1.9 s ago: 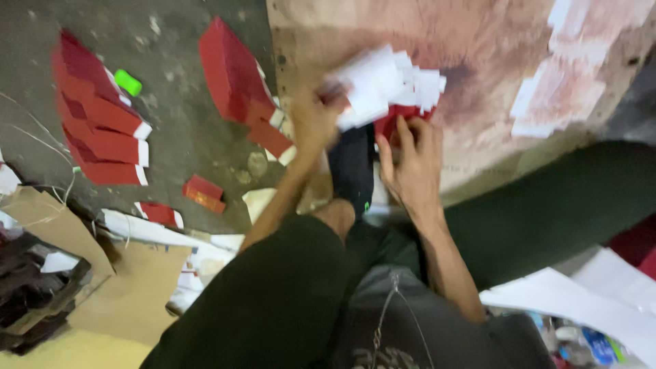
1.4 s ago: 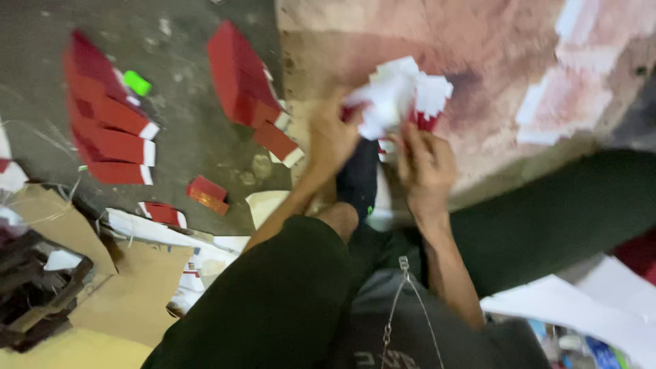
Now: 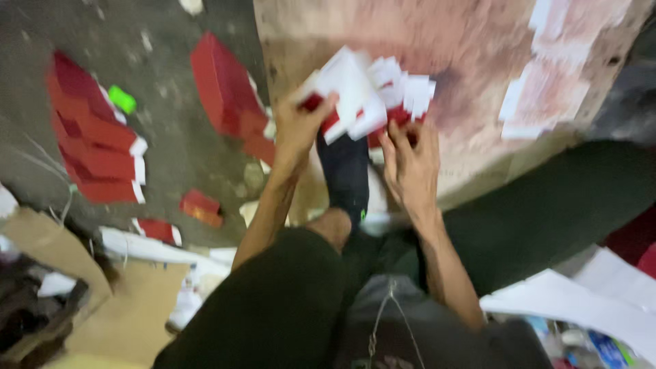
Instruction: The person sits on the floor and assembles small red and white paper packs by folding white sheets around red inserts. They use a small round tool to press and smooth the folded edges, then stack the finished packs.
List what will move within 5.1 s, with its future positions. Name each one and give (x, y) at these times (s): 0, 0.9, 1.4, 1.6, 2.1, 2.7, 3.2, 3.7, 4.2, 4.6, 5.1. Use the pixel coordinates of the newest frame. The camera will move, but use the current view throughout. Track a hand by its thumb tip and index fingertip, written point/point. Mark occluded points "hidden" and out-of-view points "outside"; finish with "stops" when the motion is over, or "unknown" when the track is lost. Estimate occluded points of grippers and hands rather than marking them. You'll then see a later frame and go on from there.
stack of red and white paper blanks: (395, 100) (394, 103) (384, 87) (387, 81) (390, 124) (401, 139) (401, 118) (415, 116) (395, 106) (404, 116) (411, 116)
left hand: (352, 111)/(349, 100) (375, 115)/(375, 86) (383, 135)/(387, 97) (385, 139)/(386, 105) (385, 145)/(399, 65) (383, 94)/(373, 56) (391, 118)/(393, 113) (396, 136)/(400, 110) (413, 148)/(404, 78) (399, 148)/(403, 78) (398, 119)/(399, 103)
right hand: (388, 143)/(395, 127) (399, 134)/(399, 115) (401, 45)/(398, 34) (414, 87)/(451, 52) (399, 144)/(425, 112) (402, 135)/(450, 89) (413, 113)/(442, 78) (450, 103)/(445, 80) (436, 130)/(448, 76) (397, 201)/(432, 117) (439, 114)/(456, 83)

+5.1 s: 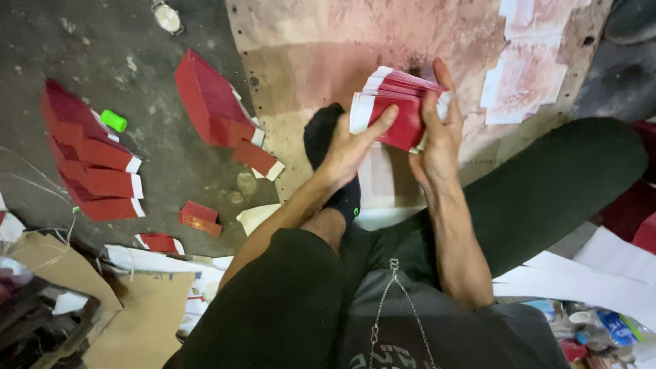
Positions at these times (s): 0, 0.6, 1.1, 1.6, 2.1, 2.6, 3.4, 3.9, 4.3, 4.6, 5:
stack of red and white paper blanks: (398, 109) (378, 85) (361, 91) (375, 102) (374, 88) (373, 104) (362, 106) (376, 100) (369, 114) (364, 114) (372, 109)
left hand: (385, 113)/(386, 97) (355, 123)/(356, 78) (387, 124)/(343, 47) (371, 104)/(348, 66) (369, 104)/(358, 68) (364, 100)/(358, 69) (367, 104)/(366, 89) (363, 98)/(363, 87) (366, 120)/(363, 102) (360, 119)/(358, 103) (355, 120)/(362, 94)
right hand: (424, 104)/(439, 73) (338, 161)/(373, 103) (439, 104)/(441, 37) (375, 113)/(426, 51) (378, 120)/(433, 75) (369, 130)/(427, 88) (376, 135)/(390, 90) (370, 127)/(410, 90) (377, 120)/(382, 94) (379, 126)/(384, 95) (379, 129)/(420, 84)

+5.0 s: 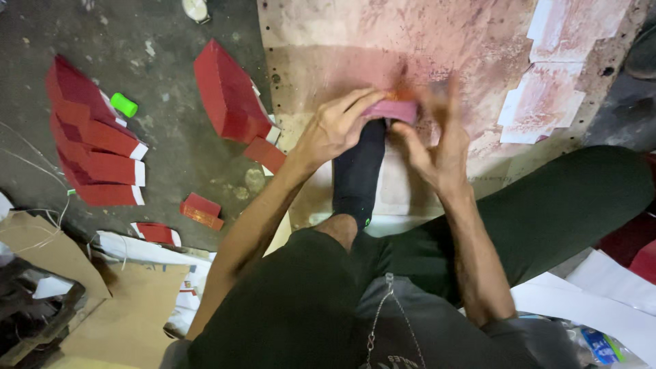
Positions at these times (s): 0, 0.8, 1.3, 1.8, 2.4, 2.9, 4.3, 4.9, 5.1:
stack of red and white paper blanks: (387, 109) (392, 116) (392, 116) (387, 109) (396, 62) (408, 48) (473, 36) (482, 22) (480, 24)
left hand: (369, 119)/(379, 92) (380, 116)/(389, 97) (381, 116)/(389, 104) (385, 112)/(393, 94) (357, 86)/(379, 47) (363, 75)/(383, 41) (430, 68)/(456, 36) (438, 63)/(463, 36) (443, 59)/(467, 32)
right hand: (394, 130)/(443, 86) (396, 116)/(408, 90) (392, 112)/(405, 87) (409, 105)/(419, 71) (417, 71)/(432, 20) (462, 44)/outside (464, 56)/(548, 24) (464, 54)/(558, 21) (463, 49)/(555, 16)

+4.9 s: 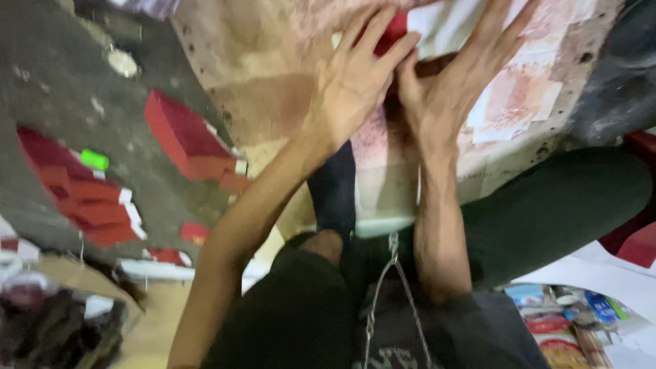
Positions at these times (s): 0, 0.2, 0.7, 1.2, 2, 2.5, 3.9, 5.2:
stack of red and white paper blanks: (425, 31) (424, 34) (416, 47) (415, 49) (407, 41) (415, 47) stops
left hand: (388, 81)/(408, 49) (391, 79)/(410, 46) (372, 83)/(386, 40) (362, 75)/(368, 48) (389, 84)/(403, 52) (391, 80)/(403, 50) (398, 83)/(401, 38) (394, 86)/(395, 47)
right hand: (416, 65)/(508, 21) (414, 59)/(505, 14) (399, 77)/(409, 80) (399, 76)/(407, 77) (422, 61)/(458, 23) (412, 58)/(492, 9) (431, 65)/(468, 41) (442, 53)/(469, 51)

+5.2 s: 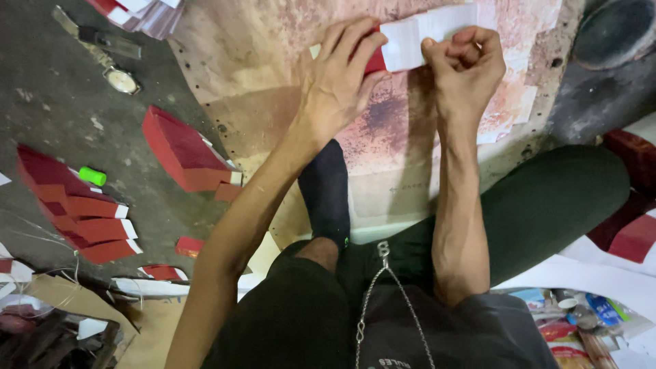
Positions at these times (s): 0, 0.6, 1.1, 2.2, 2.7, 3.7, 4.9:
stack of red and white paper blanks: (402, 43) (395, 42) (414, 37) (404, 41) (388, 53) (399, 39) (401, 50)
round black tool with wooden knob: (613, 34) (613, 34) (590, 29) outside (432, 43) (454, 57) (454, 50)
left hand: (382, 79)/(380, 40) (377, 78)/(385, 45) (390, 78)/(398, 45) (382, 80)/(373, 18) (380, 75)/(358, 7) (375, 64)/outside (385, 76)/(361, 9)
right hand: (428, 47)/(453, 43) (585, 27)/(615, 19) (582, 42)/(648, 5) outside (410, 47)/outside (427, 43)/outside (429, 55)/(467, 11)

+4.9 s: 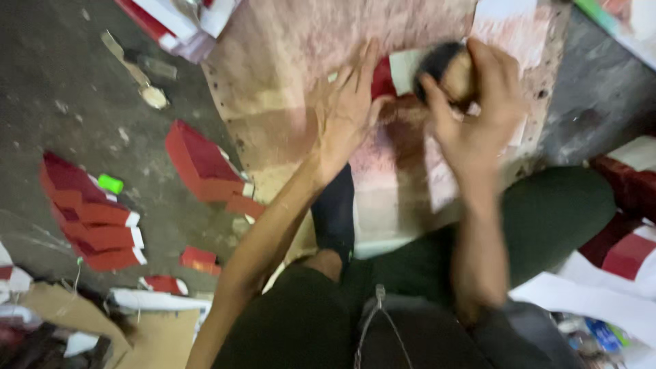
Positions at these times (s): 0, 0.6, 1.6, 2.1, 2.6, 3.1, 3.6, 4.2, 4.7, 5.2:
stack of red and white paper blanks: (400, 74) (400, 63) (377, 69) (383, 55) (390, 70) (398, 68) (398, 60) (397, 63) (395, 61) (434, 49)
round black tool with wooden knob: (449, 76) (480, 98) (405, 50) (402, 75) (456, 61) (478, 74) (436, 79) (532, 22) stops
small batch of red and white paper blanks: hidden hidden hidden hidden hidden hidden hidden hidden (282, 17) outside
left hand: (385, 96)/(365, 36) (368, 85)/(405, 57) (385, 93)/(360, 28) (380, 90)/(362, 33) (383, 98)/(361, 49) (386, 94)/(367, 39) (381, 93)/(379, 58) (357, 75)/(368, 34) (366, 33)/outside (389, 55)/(411, 19)
right hand: (426, 79)/(460, 43) (465, 97)/(481, 59) (400, 64)/(420, 35) (394, 75)/(414, 49) (455, 80)/(473, 48) (450, 68)/(497, 45) (432, 70)/(469, 44) (381, 97)/(459, 18) (389, 93)/(450, 25) (411, 133)/(420, 103)

